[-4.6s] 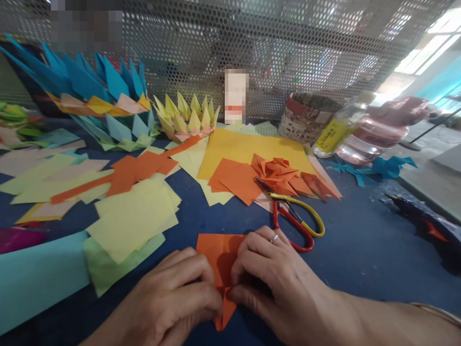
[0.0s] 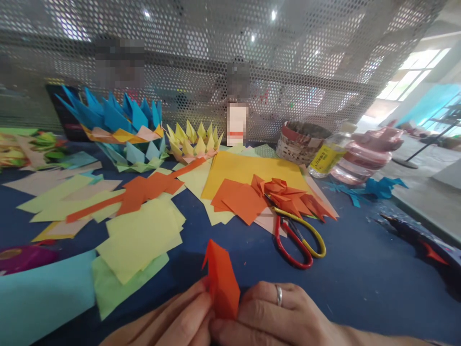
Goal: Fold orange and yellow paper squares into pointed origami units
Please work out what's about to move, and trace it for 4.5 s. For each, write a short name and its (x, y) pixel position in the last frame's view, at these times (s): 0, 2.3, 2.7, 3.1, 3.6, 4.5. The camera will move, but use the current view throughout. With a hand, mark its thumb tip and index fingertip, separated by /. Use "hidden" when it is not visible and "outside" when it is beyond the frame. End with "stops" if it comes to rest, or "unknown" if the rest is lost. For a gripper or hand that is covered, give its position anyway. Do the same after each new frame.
orange origami paper square: (223, 282) (228, 305) (228, 308) (229, 312) (223, 316) (222, 316)
right hand: outside/(209, 329) (246, 315)/(235, 335) (247, 312)/(238, 330) (243, 318)/(245, 331) (247, 343)/outside (224, 330)/(233, 337)

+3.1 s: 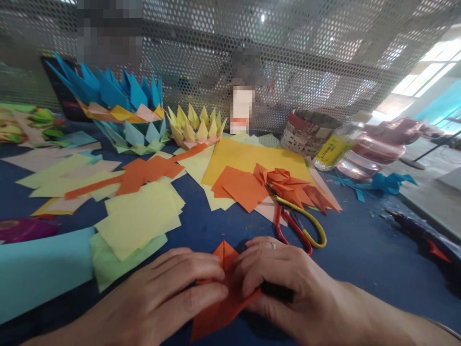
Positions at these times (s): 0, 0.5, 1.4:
left hand: (208, 332)/(226, 295) (185, 294)/(204, 319) (212, 303)/(206, 321)
right hand: (240, 299)/(242, 312) (243, 323)/(238, 332) (220, 310)/(229, 316)

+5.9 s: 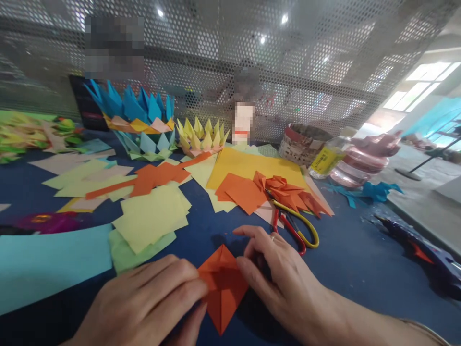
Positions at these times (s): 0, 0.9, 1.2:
orange origami paper square: (222, 286) (234, 296) (218, 267)
left hand: (192, 288)/(205, 297) (197, 298)/(221, 303) (178, 287)/(209, 276)
right hand: (241, 255)/(231, 237) (248, 260)/(234, 239) (234, 293)/(238, 270)

